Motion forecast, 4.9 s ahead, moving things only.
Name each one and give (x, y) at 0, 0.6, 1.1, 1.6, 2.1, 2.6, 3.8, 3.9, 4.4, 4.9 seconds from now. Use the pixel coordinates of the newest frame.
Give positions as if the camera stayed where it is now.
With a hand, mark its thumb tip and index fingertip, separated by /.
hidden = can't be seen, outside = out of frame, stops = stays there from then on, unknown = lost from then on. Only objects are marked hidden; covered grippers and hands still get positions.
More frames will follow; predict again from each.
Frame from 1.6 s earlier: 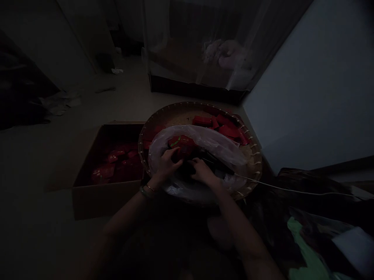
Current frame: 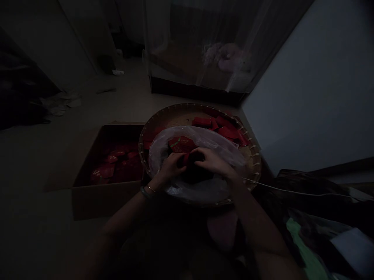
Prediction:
small red foil pouch: (185, 159) (186, 159) (183, 159) (186, 159) (185, 159) (186, 161) (192, 167) stops
left hand: (185, 166)/(187, 155) (185, 166)/(187, 154) (184, 166)/(185, 153) (185, 166)/(187, 149) (184, 166)/(185, 148) (188, 169)/(184, 149) (189, 176)/(190, 167) (190, 176)/(191, 167) (189, 175)/(191, 164) (191, 170)/(192, 169)
right hand: (197, 162)/(190, 154) (194, 159)/(188, 153) (197, 152)/(196, 150) (195, 155)/(191, 153) (191, 158)/(187, 155) (191, 163)/(189, 163) (195, 155)/(203, 164) (196, 154)/(202, 162) (202, 155)/(202, 155) (195, 163)/(194, 164)

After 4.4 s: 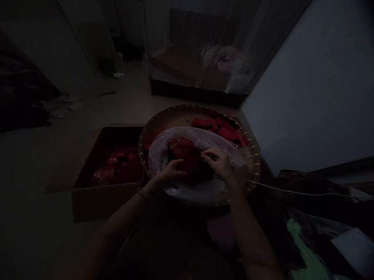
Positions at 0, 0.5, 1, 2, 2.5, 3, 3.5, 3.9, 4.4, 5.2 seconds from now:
small red foil pouch: (191, 164) (190, 166) (193, 171) (195, 167) (198, 172) (197, 170) (197, 169) (190, 160) (193, 172) hidden
black corded heat-sealing clamp: (220, 168) (220, 168) (220, 168) (219, 165) (217, 166) (216, 165) (216, 165) (215, 165) (215, 174) (215, 174)
left hand: (189, 175)/(191, 165) (190, 170)/(191, 170) (190, 179)/(190, 174) (191, 179)/(194, 173) (194, 182)/(195, 180) (193, 181)/(194, 180) (192, 180)/(195, 177) (185, 170)/(186, 167) (187, 180)/(190, 178) (174, 153)/(172, 146)
right hand: (201, 156)/(201, 155) (194, 163)/(193, 165) (192, 156)/(194, 161) (216, 171)/(216, 162) (210, 167)/(210, 162) (210, 167)/(209, 163) (210, 168)/(210, 162) (212, 168)/(213, 162) (197, 156)/(199, 163) (186, 154)/(184, 153)

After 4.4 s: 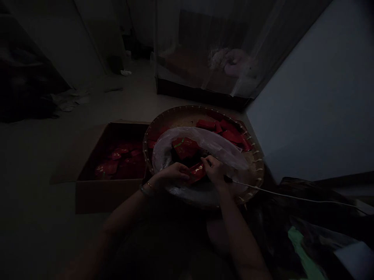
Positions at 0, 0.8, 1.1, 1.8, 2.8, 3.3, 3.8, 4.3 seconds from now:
small red foil pouch: hidden (183, 150) (191, 157) (193, 161) (196, 166) (195, 164) (183, 158) (182, 158)
left hand: (190, 180)/(193, 178) (178, 152)/(177, 145) (185, 161)/(188, 158) (188, 163)/(190, 162) (188, 162)/(188, 158) (190, 170)/(194, 158) (186, 162)/(184, 151) (186, 162)/(184, 151)
right hand: (201, 157)/(202, 164) (189, 154)/(187, 153) (200, 157)/(196, 152) (198, 160)/(198, 162) (198, 164)/(194, 166) (204, 160)/(194, 165) (204, 171)/(199, 162) (198, 177)/(190, 168)

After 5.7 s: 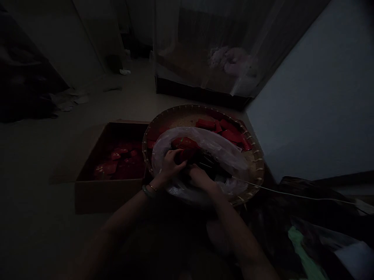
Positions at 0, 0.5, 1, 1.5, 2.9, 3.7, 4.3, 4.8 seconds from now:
small red foil pouch: (182, 157) (185, 158) (190, 161) (190, 161) (187, 161) (189, 161) (194, 165) (196, 167)
left hand: (184, 160)/(182, 150) (187, 163)/(185, 152) (191, 169)/(193, 155) (191, 168)/(192, 156) (191, 168)/(190, 154) (191, 168)/(190, 154) (193, 172)/(193, 166) (191, 178)/(193, 172)
right hand: (190, 179)/(183, 175) (198, 170)/(199, 167) (205, 163)/(203, 157) (202, 164)/(197, 153) (207, 156)/(205, 153) (194, 161)/(193, 156) (199, 158)/(199, 159) (202, 157)/(204, 165)

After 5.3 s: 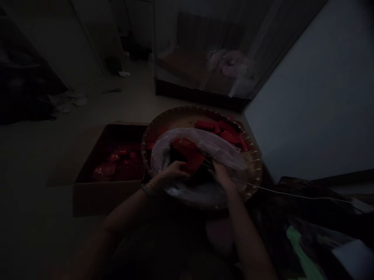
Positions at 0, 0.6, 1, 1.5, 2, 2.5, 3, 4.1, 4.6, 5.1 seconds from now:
small red foil pouch: (194, 163) (196, 170) (197, 170) (196, 173) (197, 172) (193, 162) (195, 170) hidden hidden hidden
small red foil pouch: hidden hidden hidden hidden hidden hidden hidden (185, 147) (185, 146) (194, 158)
black corded heat-sealing clamp: (215, 167) (216, 166) (218, 167) (215, 165) (217, 166) (215, 170) (217, 176) stops
left hand: (190, 178)/(191, 172) (194, 182)/(196, 176) (192, 184)/(194, 178) (192, 184)/(195, 177) (192, 184)/(195, 178) (191, 175)/(192, 171) (191, 183)/(195, 177) (182, 155)/(181, 153) (183, 157)/(182, 154) (188, 163)/(191, 161)
right hand: (209, 169)/(209, 160) (211, 168)/(209, 162) (215, 169)/(212, 164) (210, 168)/(208, 162) (211, 167)/(209, 163) (211, 171)/(211, 165) (199, 156)/(201, 164) (187, 151)/(190, 143) (189, 149)/(189, 147) (203, 155)/(203, 147)

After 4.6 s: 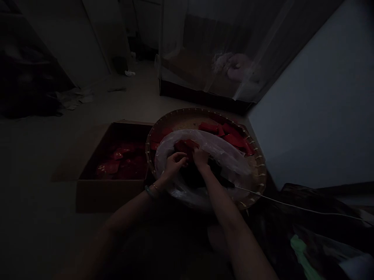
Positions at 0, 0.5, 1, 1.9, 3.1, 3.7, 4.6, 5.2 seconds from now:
small red foil pouch: (189, 148) (199, 160) (198, 161) (200, 164) (202, 169) (191, 162) (189, 161) (188, 161)
left hand: (188, 158)/(187, 155) (192, 165)/(195, 163) (192, 164)/(194, 162) (191, 161)/(192, 159) (196, 176)/(202, 163) (191, 169)/(192, 155) stops
right hand: (193, 150)/(193, 149) (208, 157)/(208, 149) (208, 157)/(207, 158) (202, 167)/(203, 172) (206, 165)/(197, 167) (211, 177)/(211, 163) unknown

